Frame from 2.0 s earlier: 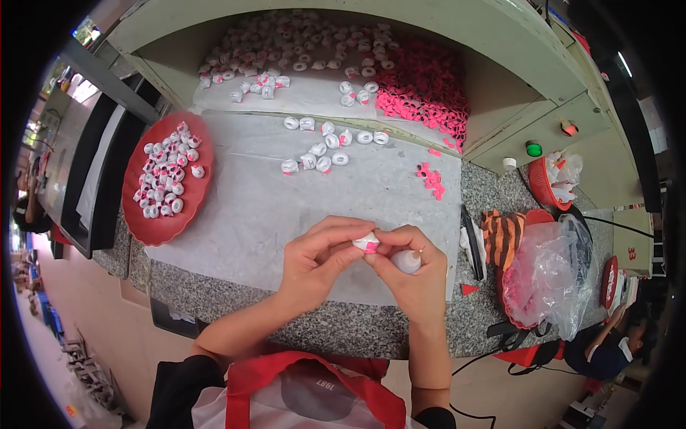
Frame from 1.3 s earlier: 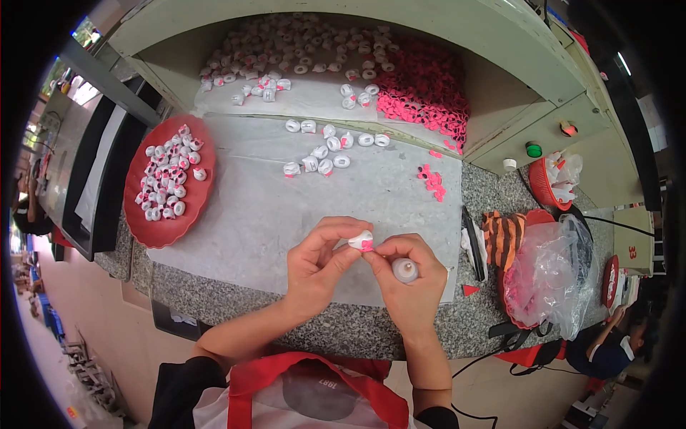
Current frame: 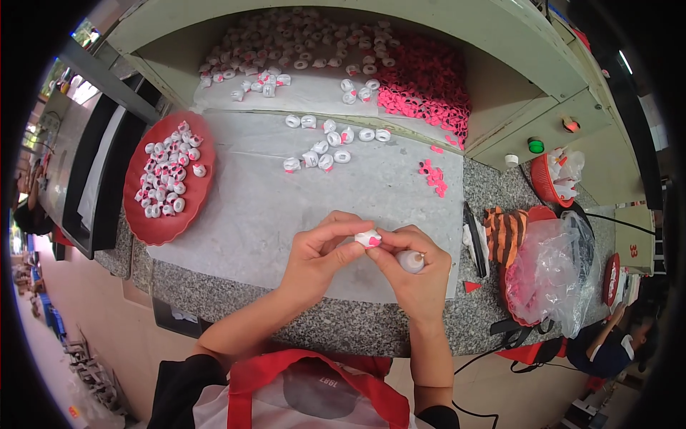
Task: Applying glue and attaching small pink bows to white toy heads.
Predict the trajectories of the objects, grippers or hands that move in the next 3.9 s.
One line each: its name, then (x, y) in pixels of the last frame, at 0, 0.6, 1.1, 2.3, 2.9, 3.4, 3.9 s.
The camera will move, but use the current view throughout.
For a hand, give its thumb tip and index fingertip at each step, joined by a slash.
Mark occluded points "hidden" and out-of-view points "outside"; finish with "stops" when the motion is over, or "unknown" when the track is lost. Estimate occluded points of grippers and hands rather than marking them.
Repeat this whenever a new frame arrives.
small glue bottle: (411, 261) (403, 255) (402, 256) (404, 254) (400, 253) (395, 253) (393, 255)

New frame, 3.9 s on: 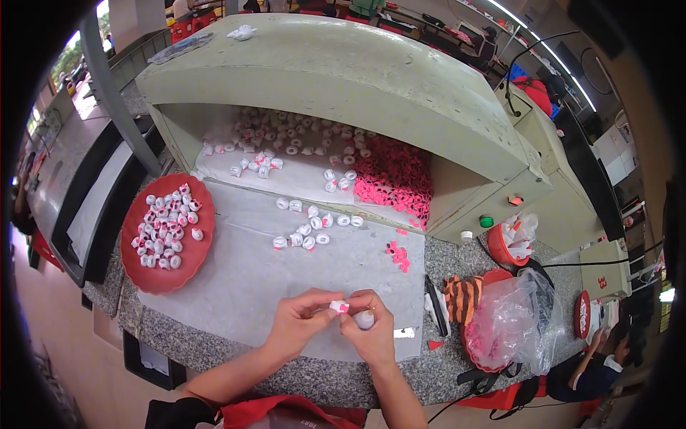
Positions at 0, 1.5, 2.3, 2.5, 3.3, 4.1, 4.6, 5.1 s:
small glue bottle: (364, 319) (380, 313) (369, 305) (384, 299) (373, 348) stops
white toy head: (340, 307) (339, 307) (193, 239) stops
white toy head: (280, 242) (280, 242) (280, 242) (329, 282) (329, 294) stops
left hand: (333, 313)/(340, 298) (340, 317)/(342, 301) (285, 260)/(285, 244) (315, 278)/(326, 271) (330, 307)/(326, 280) stops
right hand: (340, 317)/(348, 305) (347, 310)/(353, 303) (357, 306)/(372, 288) (373, 306)/(380, 289) (359, 345)/(377, 330) (357, 345)/(371, 329) (356, 346)/(371, 332) (361, 345)/(375, 330)

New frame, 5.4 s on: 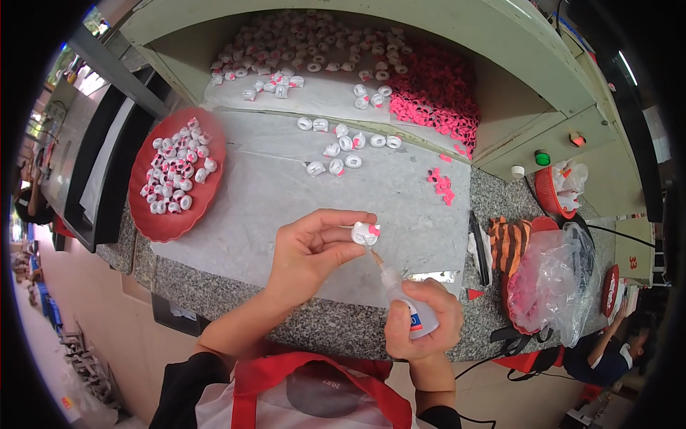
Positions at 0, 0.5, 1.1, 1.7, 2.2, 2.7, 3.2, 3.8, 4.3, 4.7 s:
small glue bottle: (411, 308) (416, 310) (418, 311) (439, 180) (451, 212) (428, 258) (420, 261) (412, 261) (478, 262) (506, 273)
white toy head: (366, 233) (364, 232) (367, 235) (369, 232) (373, 232) (377, 234) (376, 237) (372, 236) (371, 237) (382, 249)
small pink bow: hidden hidden hidden hidden (421, 216) (375, 241) (380, 245) (375, 244) (374, 244) (384, 254)
left hand: (359, 250)/(363, 217) (358, 248)/(362, 214) (362, 250)/(367, 214) (362, 248)/(368, 217) (367, 246)/(372, 218) (370, 250)/(375, 221) (367, 249)/(377, 224) (365, 247)/(373, 223) (362, 242)/(373, 222) (371, 248)/(382, 234)
right hand: (395, 297)/(414, 281) (400, 297)/(420, 281) (404, 297)/(421, 282) (435, 179)/(444, 174) (430, 213)/(431, 210) (389, 244)/(394, 241) (386, 248)/(391, 235) (381, 248)/(386, 236) (470, 252)/(474, 243) (501, 260)/(507, 260)

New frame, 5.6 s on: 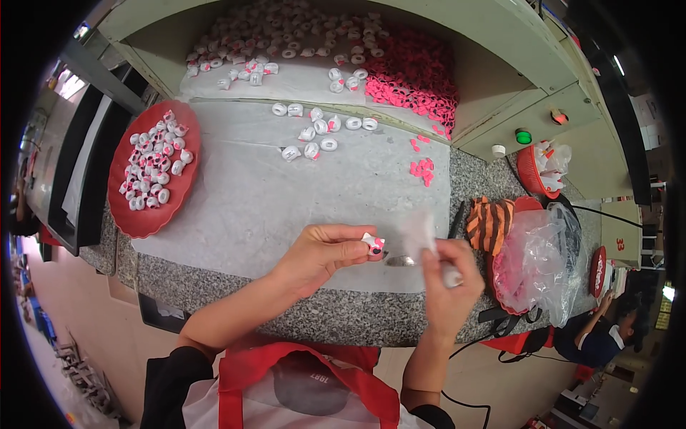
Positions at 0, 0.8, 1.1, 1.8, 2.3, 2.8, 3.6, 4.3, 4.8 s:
small glue bottle: (451, 277) (424, 258) (384, 251) (402, 218) (395, 285) (390, 286) (394, 286) stops
white toy head: (373, 245) (359, 230) (328, 226) (165, 181) stops
white toy head: (290, 153) (290, 153) (290, 153) (322, 181) (344, 216) stops
white tissue: (418, 232) (488, 202) stops
left hand: (362, 249)/(372, 232) (343, 218)/(357, 219) (323, 232)/(327, 214) (308, 171)/(325, 160) (343, 232)/(343, 197) (339, 229)/(337, 195) stops
right hand: (427, 252)/(435, 242) (392, 247)/(402, 218) (344, 240)/(351, 234) (391, 225)/(407, 202) (379, 281)/(402, 260) (373, 278)/(395, 257) (379, 277)/(397, 257) (377, 278)/(396, 258) (378, 282)/(397, 262)

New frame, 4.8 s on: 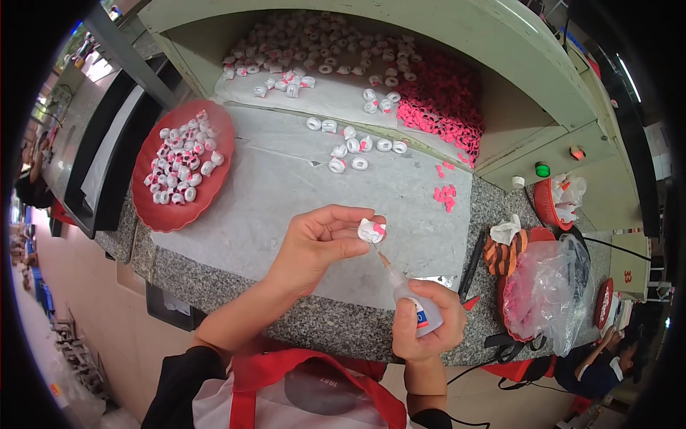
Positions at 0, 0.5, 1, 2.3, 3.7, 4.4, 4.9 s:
small glue bottle: (416, 308) (471, 217) (456, 229) (420, 269) (406, 251) (413, 301) (408, 297)
white toy head: (371, 231) (382, 243) (377, 232) (380, 246) hidden hidden hidden
white toy head: (337, 165) (337, 165) (337, 165) (337, 165) (337, 165) (363, 225) (365, 226)
small pink bow: hidden hidden (441, 224) (384, 254) hidden hidden hidden
left hand: (363, 246)/(370, 212) (374, 260)/(383, 229) (372, 248)/(377, 220) (372, 255)/(383, 231) (308, 170)/(307, 150) (361, 238)/(364, 200) (359, 238)/(362, 209)
right hand: (398, 299)/(419, 282) (459, 216)/(467, 214) (448, 228)/(454, 223) (386, 259)/(392, 242) (377, 247)/(387, 234) (396, 293)/(424, 270) (393, 290)/(414, 273)

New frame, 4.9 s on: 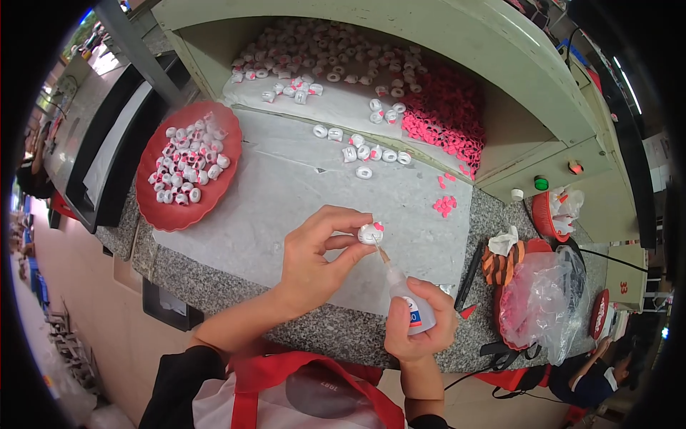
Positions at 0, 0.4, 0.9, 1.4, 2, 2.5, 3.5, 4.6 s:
small glue bottle: (409, 304) (405, 308) (414, 310) (417, 311) (448, 206) (459, 249) (437, 277) (425, 278)
white toy head: (370, 234) (367, 232) (371, 234) (369, 232) (375, 241) (381, 246) (381, 245) (388, 255)
small pink bow: hidden hidden hidden hidden hidden (429, 237) (394, 262) (391, 261)
left hand: (363, 246)/(367, 217) (360, 243)/(367, 218) (366, 250)/(368, 218) (364, 249)/(366, 217) (371, 253)/(376, 229) (377, 259)/(383, 235) (374, 254)/(386, 234) (376, 262)/(392, 244)
right hand: (395, 297)/(416, 280) (390, 299)/(410, 284) (400, 299)/(421, 283) (403, 299)/(422, 283) (446, 210)/(454, 211) (436, 246)/(436, 247) (405, 267)/(407, 262) (392, 268)/(398, 256)

